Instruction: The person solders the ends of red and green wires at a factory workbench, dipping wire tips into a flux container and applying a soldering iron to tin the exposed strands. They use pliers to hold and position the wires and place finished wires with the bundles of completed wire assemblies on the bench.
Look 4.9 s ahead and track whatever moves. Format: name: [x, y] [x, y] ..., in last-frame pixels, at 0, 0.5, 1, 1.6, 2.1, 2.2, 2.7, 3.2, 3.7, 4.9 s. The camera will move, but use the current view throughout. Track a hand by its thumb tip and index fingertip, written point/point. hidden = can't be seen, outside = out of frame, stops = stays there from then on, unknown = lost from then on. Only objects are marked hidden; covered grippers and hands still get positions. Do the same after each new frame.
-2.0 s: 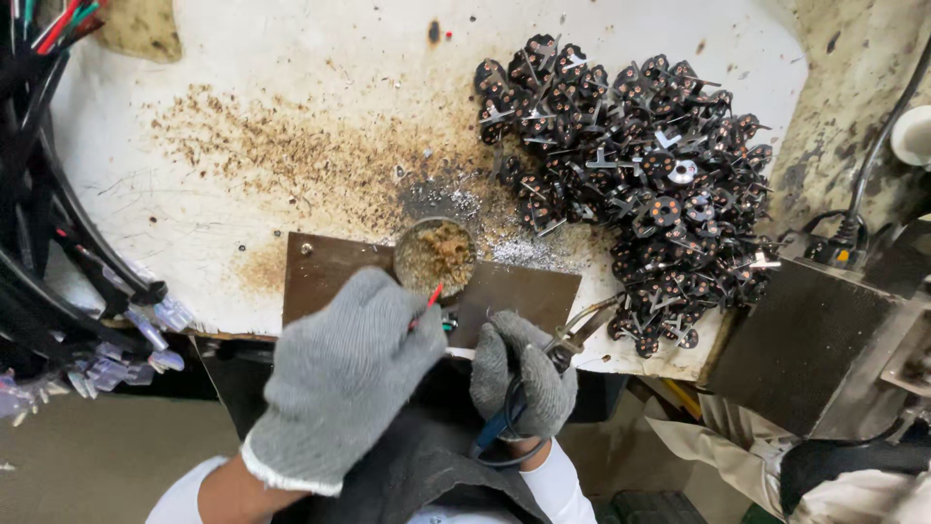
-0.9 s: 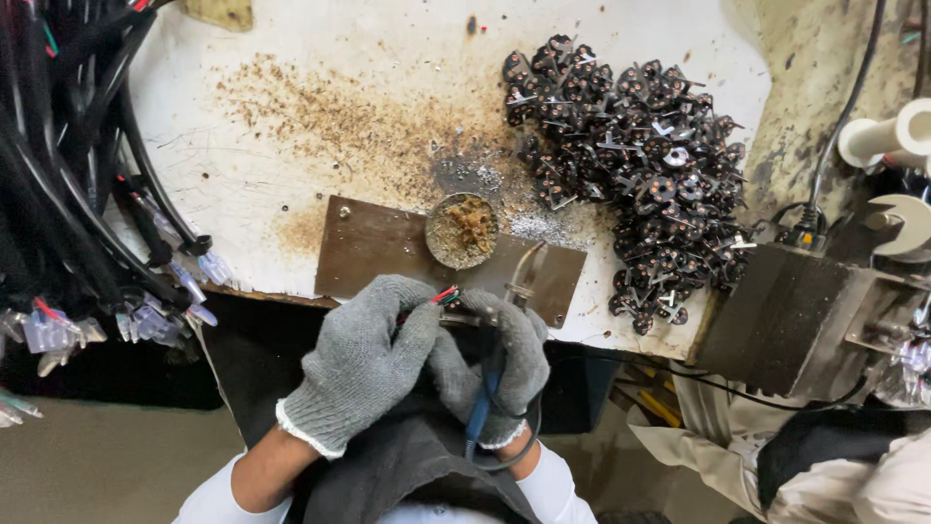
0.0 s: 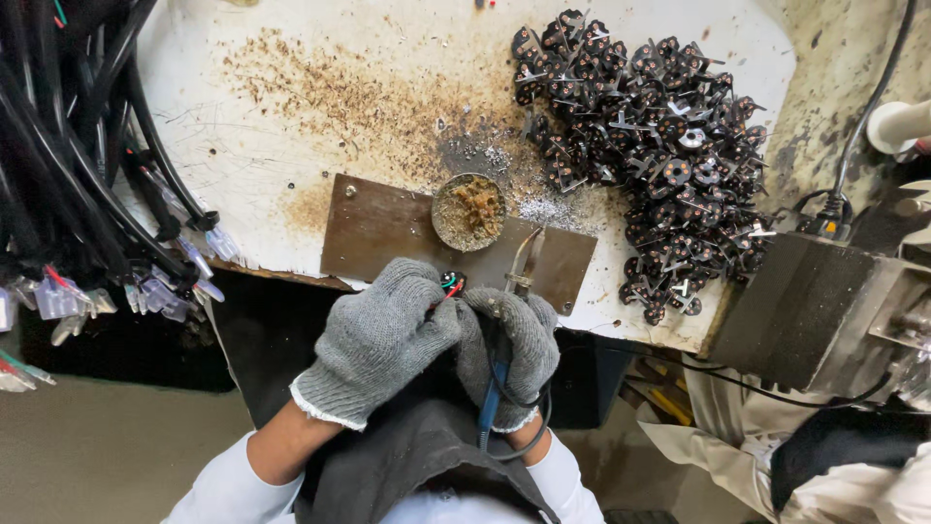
soldering iron with blue handle: [505, 338] [503, 338] [562, 362] [525, 374] [543, 372] [542, 372] [565, 376] [559, 375] [565, 363] [593, 213]
black cable with red and green wires: [445, 295] [446, 294] [447, 288] [450, 291] [450, 288] [451, 289] [453, 290] [453, 291] [447, 293] [456, 280]
left hand: [454, 311]/[437, 296] [456, 312]/[433, 298] [453, 306]/[431, 301] [461, 312]/[434, 306] [457, 304]/[434, 302] [459, 306]/[435, 303] [456, 305]/[435, 304] [460, 303]/[435, 304] [456, 309]/[434, 307] [464, 290]/[443, 287]
right hand: [462, 310]/[476, 301] [462, 310]/[473, 300] [521, 342]/[527, 322] [493, 380]/[506, 338] [498, 367]/[507, 330] [500, 367]/[508, 330] [526, 356]/[531, 338] [513, 359]/[521, 336] [517, 358]/[518, 334] [568, 190]/[598, 151]

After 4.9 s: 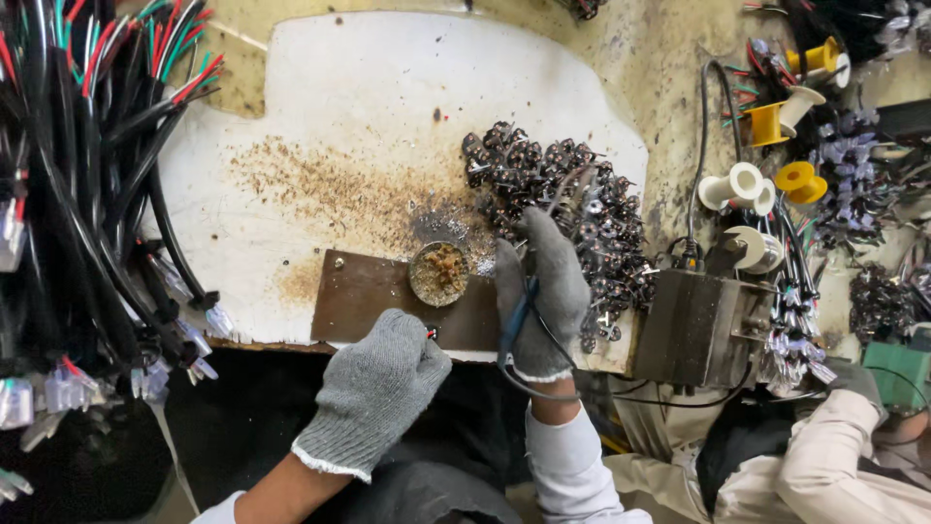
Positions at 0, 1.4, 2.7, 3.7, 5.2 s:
soldering iron with blue handle: [535, 269] [570, 331] [503, 365] [472, 315] [483, 357]
black cable with red and green wires: [428, 336] [418, 338] [408, 346] outside hidden
left hand: [435, 345]/[417, 344] [428, 343]/[407, 346] [420, 347]/[398, 349] outside [407, 350]/[408, 324]
right hand: [514, 254]/[534, 224] [552, 300]/[561, 281] [487, 339]/[492, 325] [457, 322]/[466, 302] [486, 347]/[513, 323]

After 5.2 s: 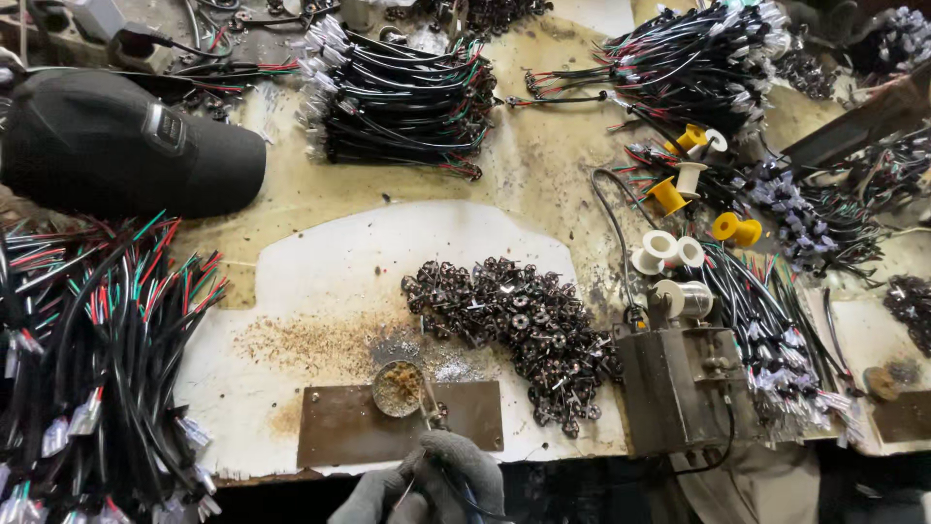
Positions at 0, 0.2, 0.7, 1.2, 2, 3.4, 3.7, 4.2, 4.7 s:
soldering iron with blue handle: [448, 458] [575, 449] [481, 449] [500, 463] [484, 458] [492, 447] [473, 453] [496, 474] [488, 507]
black cable with red and green wires: [404, 492] [416, 494] [427, 480] [423, 477] [430, 480] [368, 425] [355, 465] [386, 475] [388, 477]
small round black contact disc: [439, 412] [439, 412] [439, 412] [439, 412] [439, 412] [439, 412] [439, 416] [405, 436] [405, 436]
left hand: [405, 477]/[405, 452] [405, 479]/[406, 459] [420, 485]/[422, 476] [413, 482]/[408, 473] [416, 495]/[421, 498] [387, 405]/[376, 408] [369, 450]/[363, 447] [402, 459]/[393, 450] [404, 469]/[394, 455]
right hand: [451, 449]/[467, 419] [469, 444]/[481, 419] [450, 464]/[466, 434] [475, 453]/[491, 434] [438, 490]/[461, 427] [454, 441]/[469, 421] [448, 439]/[448, 413] [466, 465]/[471, 451] [454, 513]/[456, 485]

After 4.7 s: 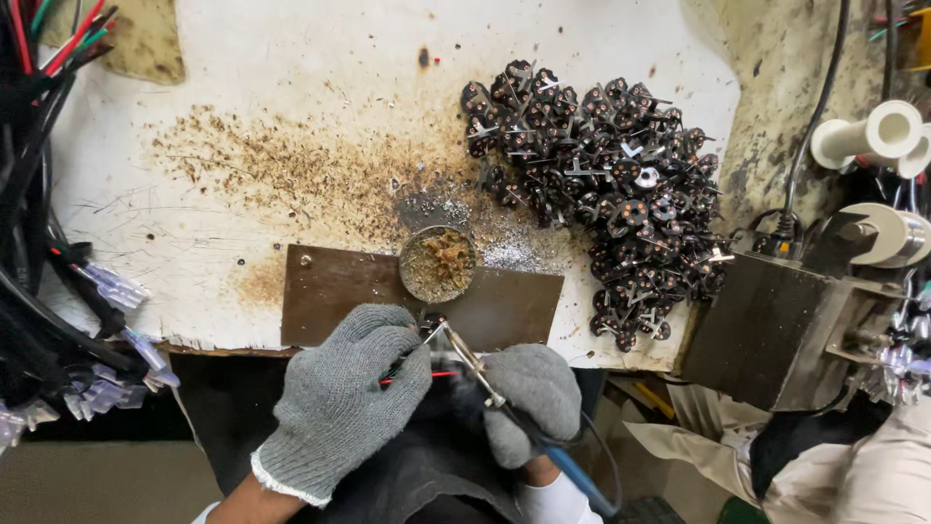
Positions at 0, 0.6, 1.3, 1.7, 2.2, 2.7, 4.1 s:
soldering iron with blue handle: [518, 422] [536, 404] [527, 411] [514, 415] [526, 395] [613, 386] [505, 441]
black cable with red and green wires: [402, 364] [400, 361] [403, 362] [403, 360] [403, 355] [407, 358] [425, 401]
small round black contact disc: [432, 322] [432, 322] [432, 322] [432, 322] [432, 322] [433, 326] [434, 362]
left hand: [422, 357]/[412, 338] [425, 354]/[413, 342] [426, 357]/[412, 344] [430, 355]/[414, 340] [429, 351]/[415, 337] [430, 353]/[415, 343] [430, 422]/[428, 392]
right hand: [478, 423]/[481, 378] [490, 387]/[489, 365] [485, 410]/[489, 372] [487, 389]/[489, 364] [498, 373]/[494, 351] [558, 329]/[563, 306] [480, 409]/[507, 369]

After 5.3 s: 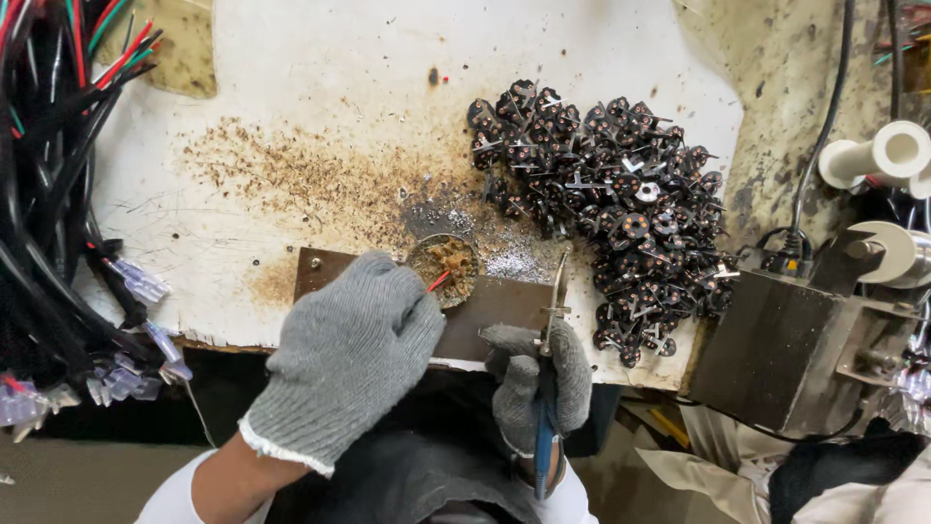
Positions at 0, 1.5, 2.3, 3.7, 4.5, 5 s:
soldering iron with blue handle: [547, 376] [487, 390] [540, 427] [553, 441] [531, 417] [522, 424]
black cable with red and green wires: [433, 287] [430, 344] stops
left hand: [430, 316]/[408, 325] [428, 369]/[412, 362] stops
right hand: [520, 360]/[539, 329] [452, 351]/[469, 348] [493, 415]/[493, 399] [520, 418]/[511, 396] [482, 430]/[493, 389] [488, 410]/[492, 380]

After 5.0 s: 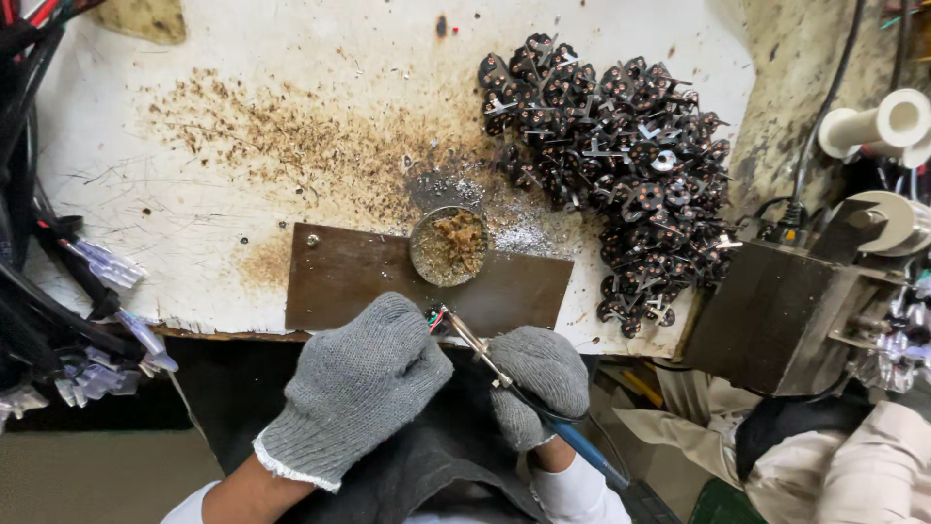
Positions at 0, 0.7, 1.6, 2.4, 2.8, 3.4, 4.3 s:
soldering iron with blue handle: [527, 399] [618, 375] [561, 247] [520, 347] [499, 346] [515, 319] [516, 342]
black cable with red and green wires: [433, 322] [437, 316] [428, 315] [360, 340] [359, 332] [345, 388] outside
small round black contact disc: [438, 316] [443, 307] [440, 302] [381, 314] [385, 302] [421, 359] outside
left hand: [438, 352]/[415, 346] [436, 343]/[415, 340] [439, 333]/[418, 332] [391, 333]/[358, 348] [395, 322]/[358, 338] [294, 364]/[276, 352] [110, 167]/[54, 153]
right hand: [492, 387]/[494, 356] [600, 373]/[577, 342] [544, 227]/[552, 192] [499, 325]/[505, 301] [492, 329]/[487, 299] [492, 305]/[506, 286] [490, 306]/[505, 284]

